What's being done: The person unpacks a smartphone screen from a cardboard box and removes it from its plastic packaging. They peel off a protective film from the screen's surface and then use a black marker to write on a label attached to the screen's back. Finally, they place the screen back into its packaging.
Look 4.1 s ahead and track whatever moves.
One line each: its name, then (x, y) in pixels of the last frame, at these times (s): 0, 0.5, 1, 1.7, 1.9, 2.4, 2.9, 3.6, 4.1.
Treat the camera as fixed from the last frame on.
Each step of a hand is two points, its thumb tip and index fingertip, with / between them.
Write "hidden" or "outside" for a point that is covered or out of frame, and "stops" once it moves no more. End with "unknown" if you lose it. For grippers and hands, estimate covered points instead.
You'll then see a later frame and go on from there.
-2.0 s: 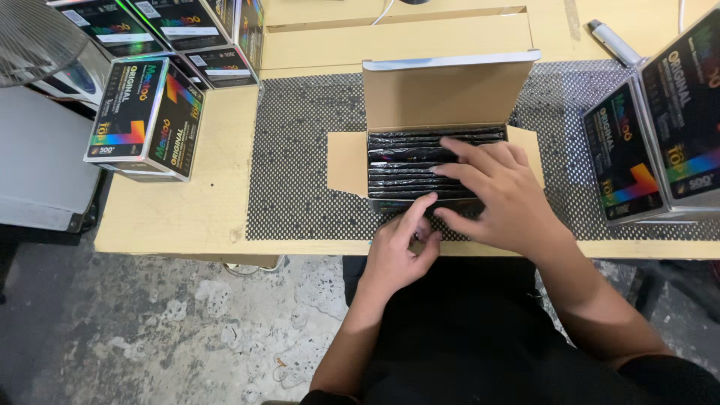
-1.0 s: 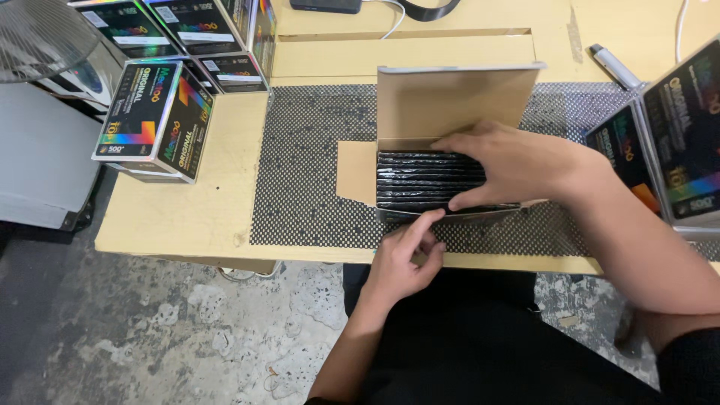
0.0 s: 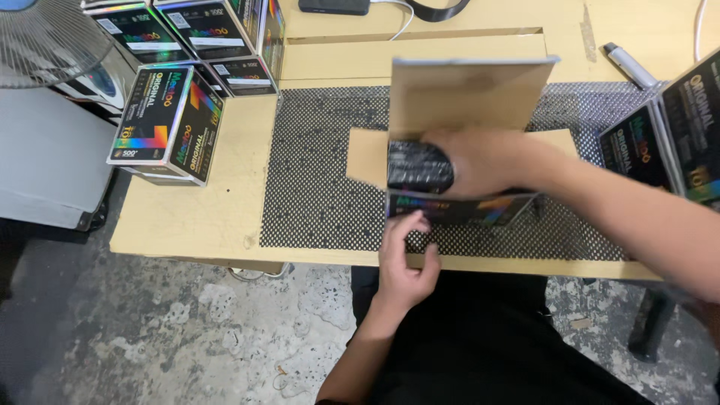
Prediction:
open Meetoo cardboard box: (461, 174) (445, 160) (305, 143) (365, 158) (342, 153) (295, 146) (282, 146) (280, 147) (272, 146)
stack of black packaged screens: (452, 166) (480, 148) (505, 132) (450, 161) (414, 164) (363, 154) (354, 156) (355, 161) (345, 161)
black Meetoo plastic sleeve: hidden hidden (524, 132) (453, 158) (416, 160) (364, 151) (355, 153) (355, 157) (345, 158)
left hand: (433, 244)/(421, 212) (423, 196)/(377, 127) (256, 173)/(256, 146) (314, 169)/(320, 139) (289, 157)/(302, 143) (241, 187)/(257, 162) (224, 191)/(255, 164) (218, 199)/(251, 167) (210, 199)/(240, 165)
right hand: (431, 204)/(419, 150) (445, 155)/(436, 134) (526, 110)/(508, 126) (437, 141)/(427, 156) (407, 143)/(400, 157) (357, 133)/(360, 133) (353, 122)/(347, 138) (367, 174)/(379, 134) (356, 204)/(382, 143)

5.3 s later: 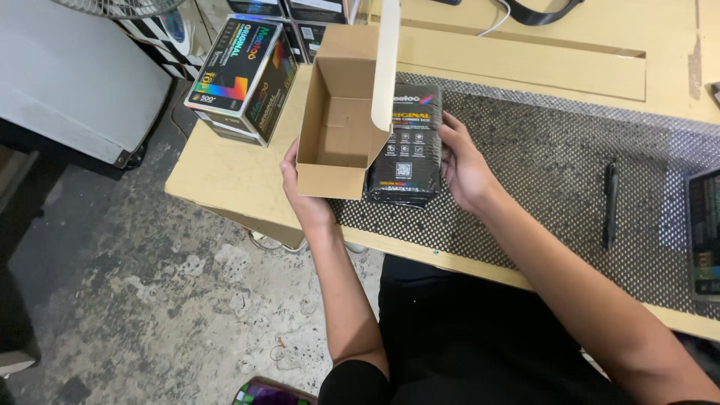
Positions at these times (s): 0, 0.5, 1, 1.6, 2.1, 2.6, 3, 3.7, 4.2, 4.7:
black Meetoo plastic sleeve: (407, 142) (406, 144) (401, 145) (399, 142) (399, 144) (397, 146) (397, 146) (415, 142) (478, 131) (575, 216)
left hand: (285, 161)/(305, 134) (294, 160)/(310, 134) (293, 157)/(308, 135) (293, 156)/(308, 137) (286, 160)/(304, 139) (234, 198)/(238, 168) (417, 272)/(424, 264) (517, 246)/(521, 251) (512, 245)/(518, 247) (499, 235)/(505, 208)
right hand: (442, 128)/(439, 113) (406, 169)/(434, 129) (415, 164)/(439, 132) (428, 144)/(443, 106) (405, 165)/(439, 124) (419, 170)/(454, 130) (428, 158)/(433, 181) (427, 171)/(439, 183) (493, 156)/(491, 140) (532, 262)/(566, 221)

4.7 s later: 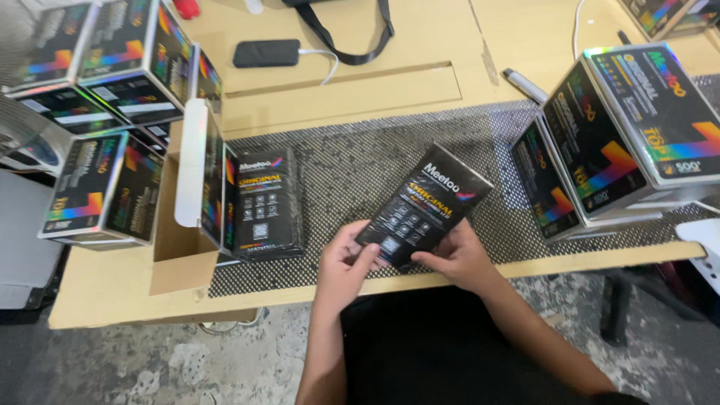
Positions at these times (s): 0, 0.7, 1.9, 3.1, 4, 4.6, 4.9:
black Meetoo plastic sleeve: (423, 207) (404, 219) (403, 238) (376, 209) (390, 214) (372, 205) (372, 204)
smartphone screen with flex cable: hidden hidden hidden (497, 178) (477, 192) (474, 194) (471, 196)
left hand: (373, 246)/(371, 221) (396, 261)/(340, 194) (390, 269)/(366, 209) (383, 237)/(321, 199) (374, 250)/(371, 244) (369, 247)/(372, 219) (390, 251)/(375, 223)
right hand: (415, 257)/(428, 211) (445, 239)/(461, 195) (442, 239)/(440, 255) (532, 213)/(515, 195) (515, 214)/(495, 206) (513, 214)/(493, 207) (509, 216)/(489, 214)

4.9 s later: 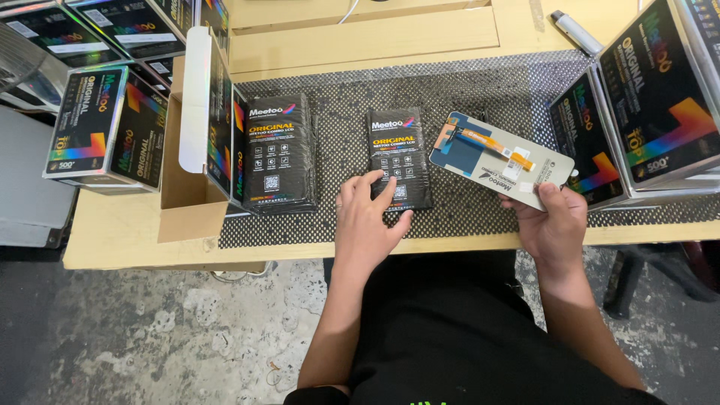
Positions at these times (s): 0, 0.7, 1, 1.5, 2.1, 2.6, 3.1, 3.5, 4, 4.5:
black Meetoo plastic sleeve: (399, 159) (400, 160) (377, 150) stops
smartphone screen with flex cable: (502, 160) (493, 174) (476, 213) (447, 179) (410, 140) (407, 139) (410, 144) (417, 146) stops
left hand: (408, 213)/(394, 183) (410, 209)/(398, 183) (382, 203)/(415, 185) (415, 201)/(433, 190) (393, 174)/(406, 154) (393, 174)/(399, 151) (399, 177)/(404, 152) (410, 183)/(412, 154) stops
right hand: (543, 184)/(520, 180) (534, 187)/(524, 201) (527, 199)/(527, 218) (462, 161)/(463, 164) (428, 203)/(428, 172) (423, 219)/(436, 187) (417, 224)/(411, 214) (418, 221)/(415, 213) (417, 219)/(421, 220) (417, 228)/(422, 230)

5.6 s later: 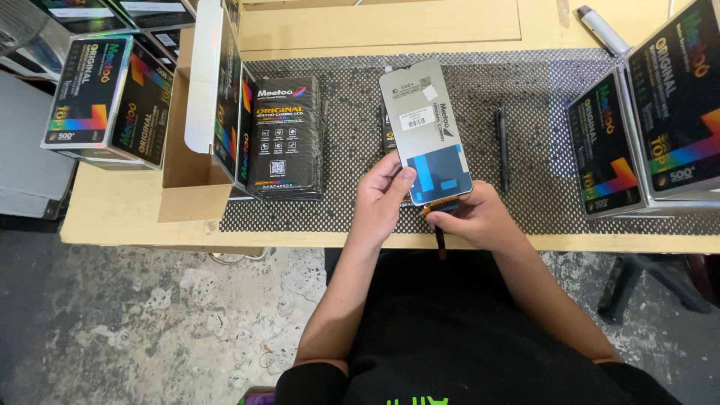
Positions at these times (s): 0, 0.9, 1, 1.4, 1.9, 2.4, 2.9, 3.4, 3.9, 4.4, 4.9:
smartphone screen with flex cable: (425, 133) (423, 128) (422, 127) (420, 126) (414, 127) (380, 115) (394, 116) (403, 121) stops
left hand: (412, 168)/(420, 143) (410, 164)/(415, 138) (407, 165)/(412, 140) (407, 166)/(413, 138) (395, 159)/(402, 133) (374, 159)/(374, 135) (385, 155)/(386, 130) (391, 161)/(396, 135) stops
right hand: (423, 213)/(427, 215) (425, 206)/(422, 200) (426, 205)/(421, 202) (437, 195)/(428, 217) (430, 204)/(428, 209) (430, 234)/(427, 232) (441, 270)/(441, 261) (412, 203)/(413, 195) (409, 195)/(411, 198) (414, 191)/(414, 193) (417, 197)/(417, 190)

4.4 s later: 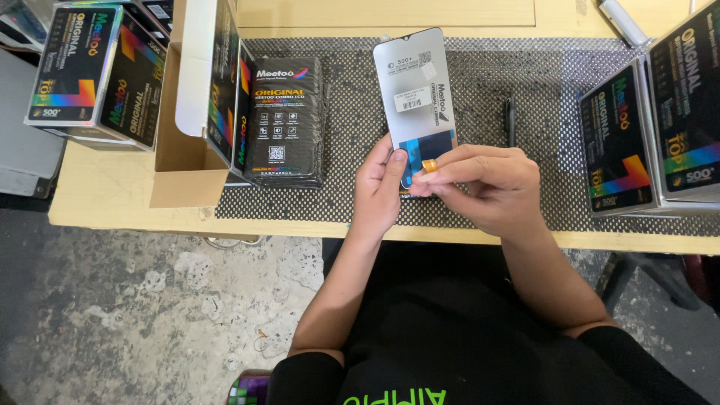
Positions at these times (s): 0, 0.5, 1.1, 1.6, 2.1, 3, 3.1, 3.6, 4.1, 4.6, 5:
smartphone screen with flex cable: (416, 107) (417, 106) (433, 119) (428, 120) (436, 121) (436, 132) (438, 132) (440, 125) (435, 121) (447, 155) (464, 149)
left hand: (398, 148)/(406, 122) (398, 148)/(406, 123) (403, 153)/(418, 131) (430, 175)/(420, 138) (423, 150)/(436, 136) (433, 159)/(437, 160) (433, 159)/(438, 160) (434, 165)/(452, 145) (433, 165)/(440, 148) (445, 184)/(467, 147) (442, 188)/(448, 175)
right hand: (422, 181)/(422, 184) (424, 187)/(425, 181) (433, 165)/(432, 146) (437, 148)/(438, 93) (415, 202)/(431, 114) (436, 180)/(435, 120) (441, 177)/(437, 121) (450, 176)/(437, 142) (462, 173)/(444, 174) (446, 195)/(491, 74) (464, 175)/(512, 80)

